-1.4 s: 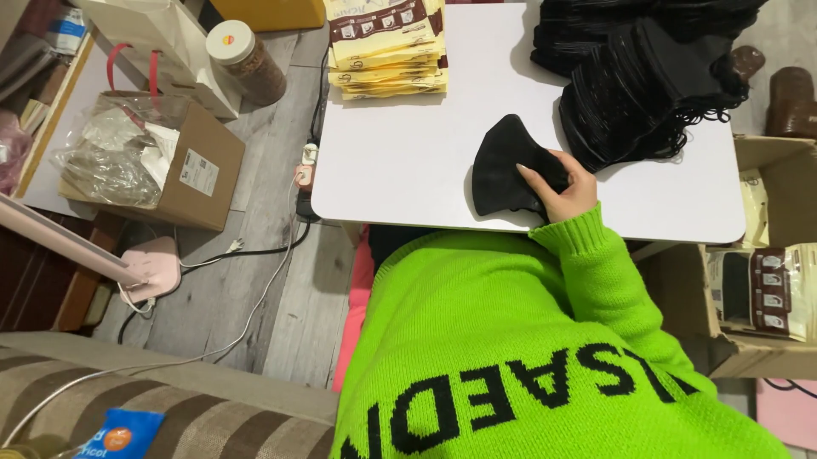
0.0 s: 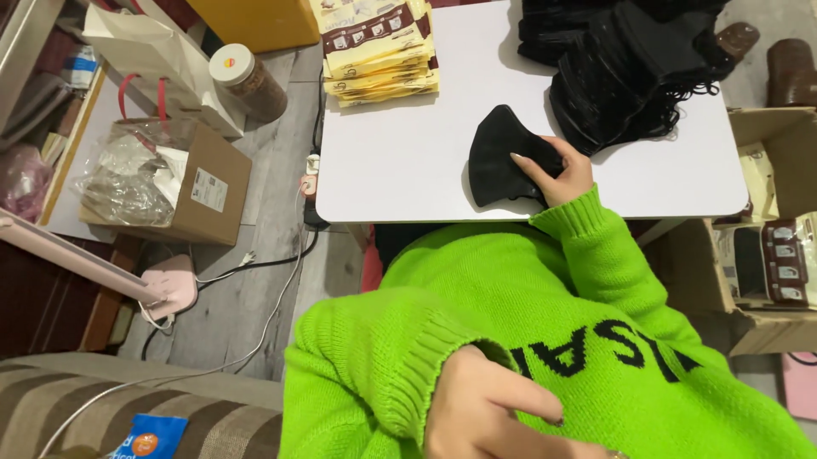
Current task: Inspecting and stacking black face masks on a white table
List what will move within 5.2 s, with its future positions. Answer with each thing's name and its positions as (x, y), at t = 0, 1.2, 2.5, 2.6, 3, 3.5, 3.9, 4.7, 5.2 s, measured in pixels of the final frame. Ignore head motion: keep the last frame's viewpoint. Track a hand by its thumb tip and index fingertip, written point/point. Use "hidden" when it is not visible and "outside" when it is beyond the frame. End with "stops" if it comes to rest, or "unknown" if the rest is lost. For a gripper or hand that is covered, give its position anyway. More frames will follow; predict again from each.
small stack of black face masks: (508, 158) (508, 165) (500, 170) (499, 171) (501, 171) (511, 164) (514, 159) (490, 157) (491, 158)
black face mask: hidden hidden hidden hidden hidden hidden hidden (639, 39) (657, 33)
left hand: (550, 421)/(600, 444) (488, 172)/(461, 125) (484, 164)/(483, 149) (485, 165)/(485, 148) (478, 160)/(484, 140) (491, 173)/(486, 149) (506, 165)/(499, 133) (467, 148)/(468, 146) (469, 152)/(473, 141)
right hand: (515, 157)/(528, 143) (513, 165)/(526, 142) (498, 167)/(509, 135) (500, 168)/(511, 140) (508, 164)/(520, 152) (519, 162)/(531, 128) (517, 165)/(531, 124) (644, 62)/(669, 23) (665, 61)/(682, 36)

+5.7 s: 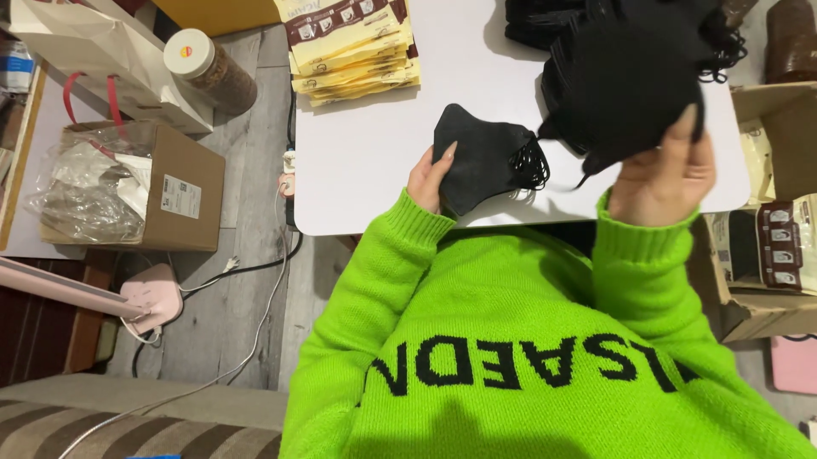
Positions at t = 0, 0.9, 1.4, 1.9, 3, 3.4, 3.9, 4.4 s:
small stack of black face masks: (481, 157) (483, 158) (484, 155) (489, 158) (502, 169) (501, 177) (490, 165) (489, 168)
black face mask: (625, 83) (484, 151) hidden hidden hidden hidden hidden hidden
left hand: (451, 152)/(455, 134) (444, 154)/(446, 130) (456, 156)/(451, 128) (461, 174)/(456, 147) (491, 185)/(483, 160) (492, 187)/(481, 152) (462, 156)/(466, 144) (464, 158)/(468, 147)
right hand: (687, 119)/(689, 91) (466, 204)/(459, 182) (469, 213)/(462, 177) (528, 166)/(555, 128) (516, 169)/(522, 135) (522, 172)/(531, 134) (665, 64)/(710, 18) (649, 66)/(689, 25)

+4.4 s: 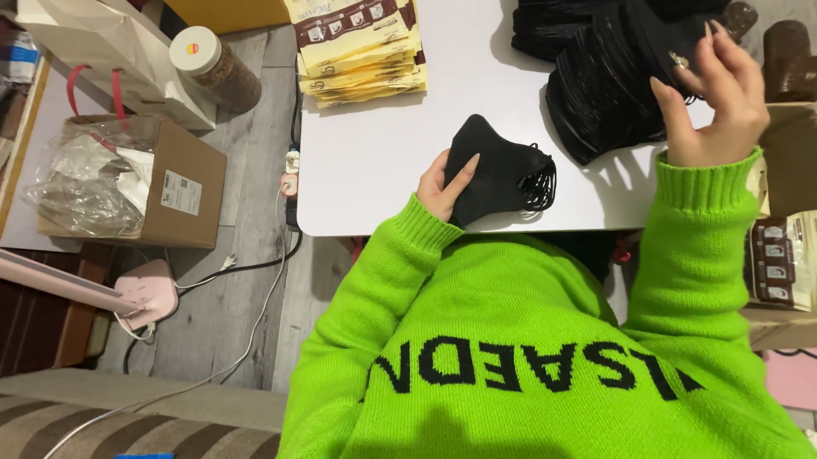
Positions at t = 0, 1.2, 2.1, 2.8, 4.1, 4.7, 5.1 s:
black face mask: (668, 38) (494, 155) (493, 157) (493, 156) (494, 155) (492, 157) hidden
left hand: (473, 161)/(477, 151) (454, 156)/(457, 137) (447, 158)/(451, 135) (450, 159)/(449, 137) (448, 158)/(449, 137) (445, 156)/(452, 135) (469, 162)/(463, 135)
right hand: (658, 77)/(700, 39) (500, 196)/(490, 191) (486, 209)/(483, 185) (488, 203)/(479, 185) (488, 199)/(480, 188) (485, 204)/(476, 192) (478, 215)/(474, 193)

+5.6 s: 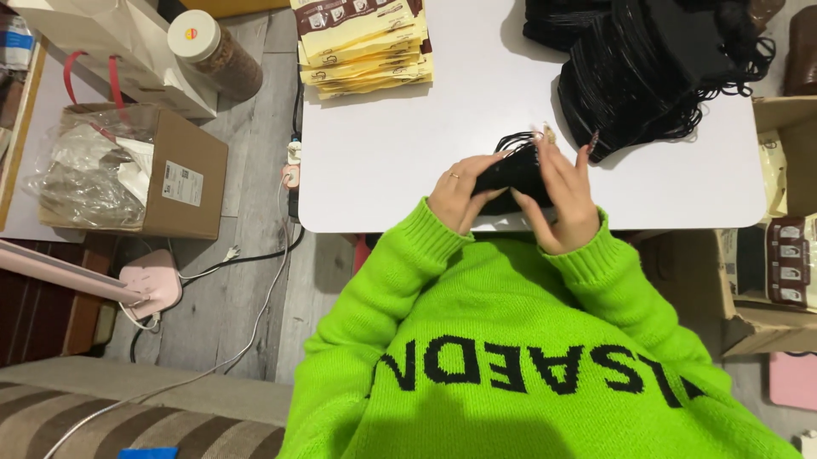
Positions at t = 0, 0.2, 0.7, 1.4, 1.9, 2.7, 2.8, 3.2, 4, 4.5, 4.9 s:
small stack of black face masks: (516, 176) (513, 173) (513, 174) (510, 178) (499, 164) (500, 163) (500, 162) (500, 162) (495, 160) stops
black face mask: hidden hidden hidden (682, 32) (682, 32) (696, 22) (698, 19) (699, 11) (494, 150) (496, 149) hidden
left hand: (501, 189)/(498, 158) (500, 187)/(497, 161) (507, 188)/(493, 148) (489, 179)/(488, 146) (472, 156)/(474, 140) (472, 157)/(475, 136) (471, 157)/(474, 137) (464, 155)/(468, 132) (454, 152)/(454, 124) (454, 152)/(455, 126) (474, 160)/(463, 124)
right hand: (516, 190)/(538, 144) (518, 193)/(542, 144) (523, 186)/(540, 142) (539, 176)/(566, 144) (670, 70)/(730, 20) (717, 61)/(729, 27) (714, 60)/(730, 31) (720, 63)/(733, 38) (491, 207)/(481, 190) (478, 206)/(472, 193) (477, 219)/(472, 196)

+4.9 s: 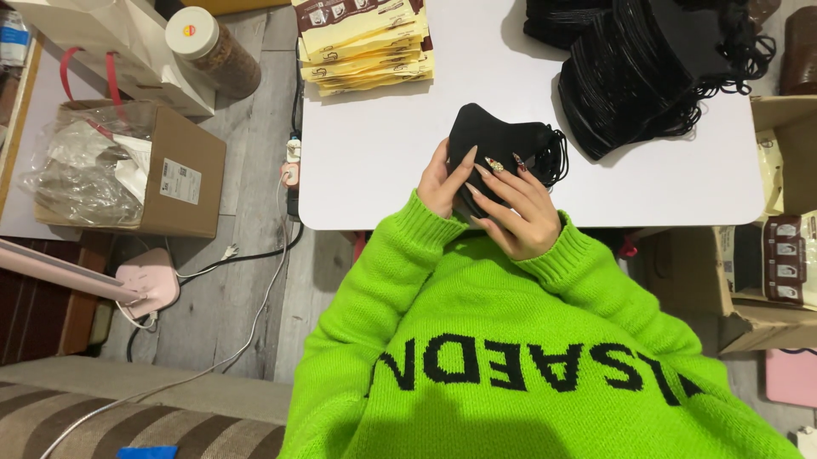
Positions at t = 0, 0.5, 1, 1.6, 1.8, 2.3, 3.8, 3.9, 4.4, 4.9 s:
black face mask: (687, 36) (687, 36) (687, 36) (687, 36) (687, 36) (687, 36) hidden (800, 125) (503, 154) (503, 157)
left hand: (475, 161)/(464, 126) (471, 161)/(465, 127) (473, 165)/(467, 131) (468, 159)/(472, 134) (467, 160)/(470, 135) (467, 160)/(469, 135) (469, 159)/(471, 134) (467, 160)/(469, 135) (452, 154)/(453, 129) (453, 157)/(455, 129)
right hand: (479, 220)/(473, 197) (480, 221)/(473, 200) (481, 223)/(475, 202) (629, 154)/(641, 131) (673, 76)/(720, 32) (677, 80)/(706, 49) unknown

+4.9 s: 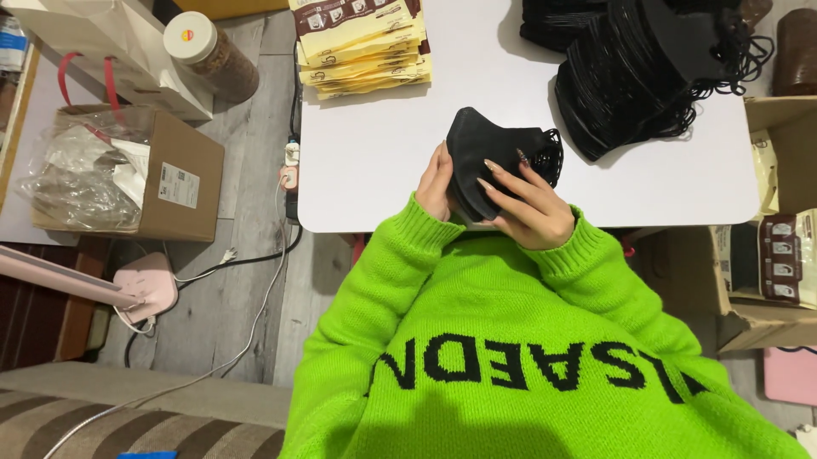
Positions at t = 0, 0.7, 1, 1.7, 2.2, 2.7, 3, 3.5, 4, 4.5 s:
left hand: (450, 158)/(452, 129) (490, 188)/(479, 154) (496, 188)/(492, 154) (478, 175)/(479, 153) (476, 172)/(477, 150) (474, 171)/(476, 149) (467, 168)/(466, 145) stops
right hand: (484, 217)/(482, 192) (513, 192)/(546, 148) (517, 186)/(535, 145) (517, 183)/(553, 135) (518, 178)/(547, 135) (517, 176)/(545, 135) (523, 172)/(553, 134) (524, 173)/(567, 128) (523, 171)/(558, 130) (522, 171)/(554, 131)

